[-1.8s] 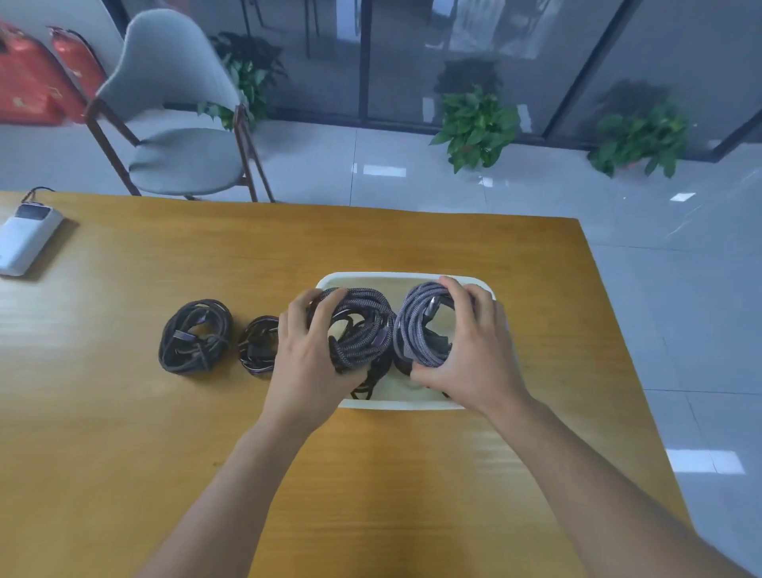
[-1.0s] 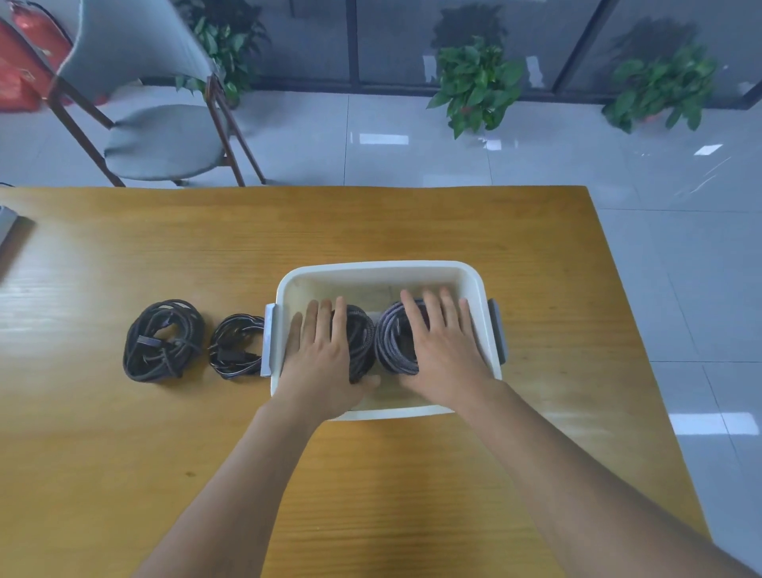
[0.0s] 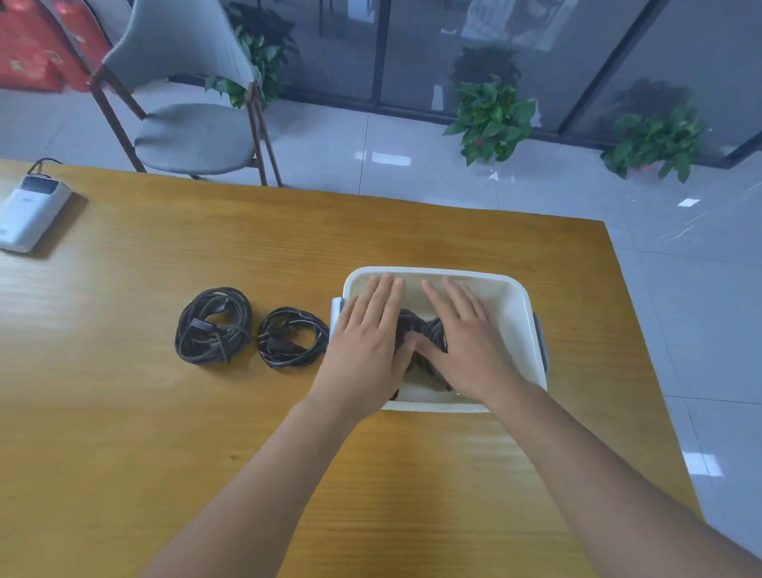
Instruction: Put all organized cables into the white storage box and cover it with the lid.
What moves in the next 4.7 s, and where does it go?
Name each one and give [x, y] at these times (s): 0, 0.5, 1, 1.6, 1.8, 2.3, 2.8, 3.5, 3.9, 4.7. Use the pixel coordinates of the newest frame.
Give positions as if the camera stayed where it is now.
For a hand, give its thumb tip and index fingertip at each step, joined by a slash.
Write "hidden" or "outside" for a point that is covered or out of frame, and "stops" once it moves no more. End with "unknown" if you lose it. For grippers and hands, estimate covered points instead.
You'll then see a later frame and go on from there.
large black cable coil: [213, 325] [213, 325] [213, 325] [224, 323] [225, 326] [195, 348] [187, 324] [392, 306] [406, 319] [403, 329]
small black cable coil: [292, 337] [292, 337] [292, 337] [285, 335] [287, 336] [276, 344] [268, 308] [471, 308] [466, 328] [454, 337]
left hand: [411, 332]/[394, 277] [256, 339]/[229, 287] [220, 343]/[190, 296] [246, 353]/[214, 288] [244, 354]/[217, 292] [215, 377]/[191, 313] [214, 360]/[179, 283] [422, 348]/[398, 267] [423, 357]/[408, 278] [429, 314]/[398, 291]
right hand: [409, 331]/[424, 278] [268, 330]/[281, 269] [237, 353]/[248, 298] [252, 366]/[275, 295] [255, 365]/[279, 300] [254, 372]/[269, 310] [245, 346]/[258, 269] [443, 335]/[470, 267] [442, 356]/[463, 292] [443, 329]/[446, 303]

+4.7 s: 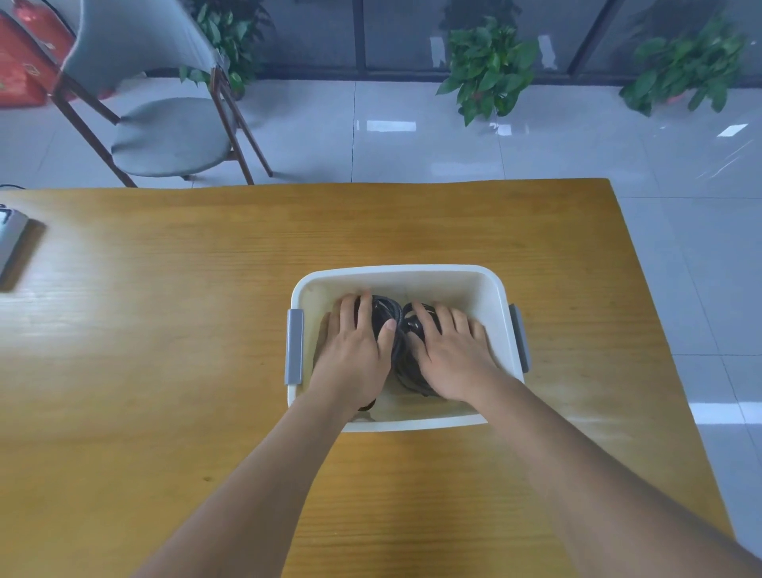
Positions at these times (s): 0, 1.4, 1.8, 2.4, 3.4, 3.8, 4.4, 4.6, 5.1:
large black cable coil: [369, 334] [339, 371] [339, 371] [339, 371] [339, 371] [339, 371] [339, 371] [339, 371] hidden
small black cable coil: [429, 336] [416, 384] [416, 384] [416, 384] [416, 384] [416, 384] [416, 384] [416, 384] hidden
white box lid with gray handle: outside outside outside outside [80, 387] [177, 364] [256, 268] [312, 276] [388, 322]
left hand: [387, 320]/[362, 292] [166, 432]/[152, 386] outside outside outside outside outside [8, 304]/[34, 263] [265, 264]/[292, 250]
right hand: [413, 330]/[418, 298] [178, 420]/[190, 373] outside/[13, 481] outside [30, 481]/[9, 453] [97, 412]/[55, 391] [277, 322]/[225, 269] [361, 300]/[348, 235] [492, 290]/[497, 241]

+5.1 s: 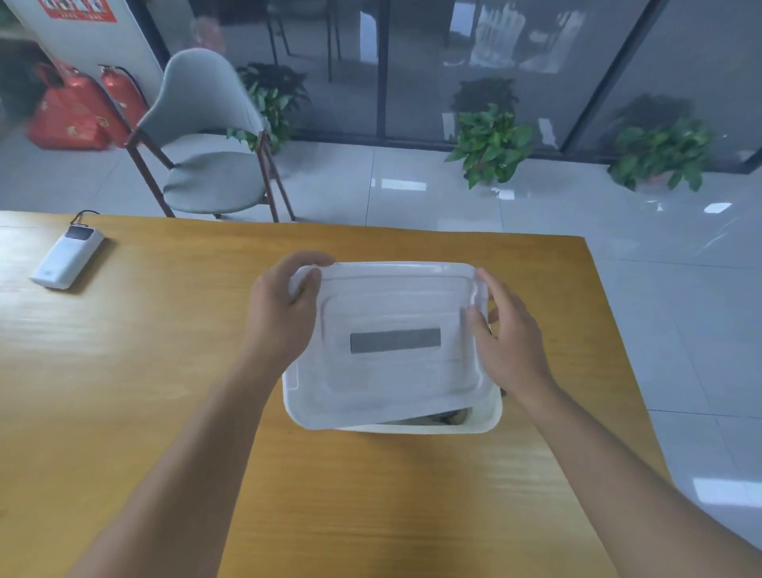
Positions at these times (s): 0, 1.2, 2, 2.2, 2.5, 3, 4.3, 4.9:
white box lid with gray handle: [393, 342] [402, 366] [400, 368] [401, 367] [406, 366] [394, 368] [407, 366] [402, 368]
left hand: [311, 271]/[332, 261] [350, 313]/[356, 297] [323, 332]/[301, 301] [321, 348]/[309, 318] [320, 346]/[310, 316] [312, 348]/[310, 324] [322, 349]/[309, 319] [327, 352]/[295, 328]
right hand: [475, 305]/[480, 269] [481, 335]/[484, 308] [482, 348]/[485, 318] [480, 349]/[489, 317] [488, 346]/[497, 314] [478, 347]/[481, 315] [491, 346]/[490, 314] [480, 350]/[481, 320]

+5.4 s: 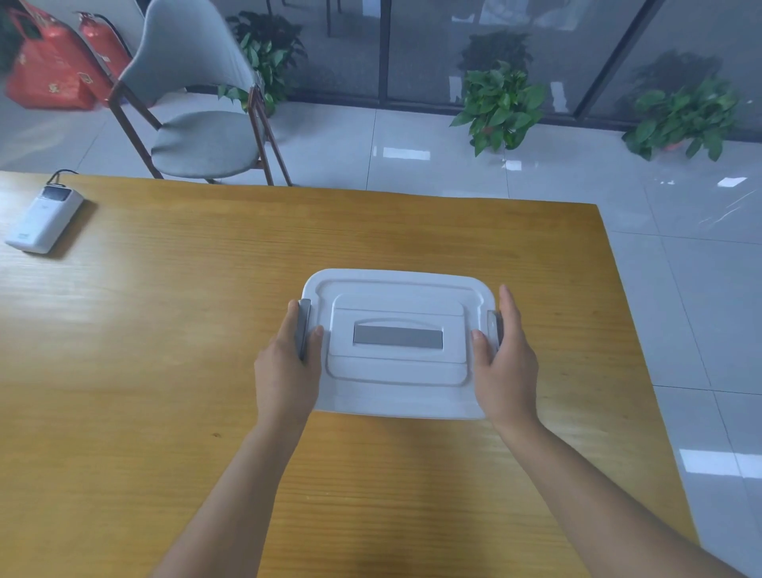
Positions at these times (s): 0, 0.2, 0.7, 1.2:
white box lid with gray handle: [398, 338] [398, 339] [396, 329] [390, 244]
white storage box: [398, 353] [398, 353] [396, 344] [391, 259]
left hand: [314, 327]/[289, 300] [312, 328]/[289, 301] [361, 333]/[343, 290] [361, 243]/[345, 209]
right hand: [483, 330]/[507, 288] [485, 336]/[496, 291] [435, 333]/[452, 292] [424, 244]/[438, 213]

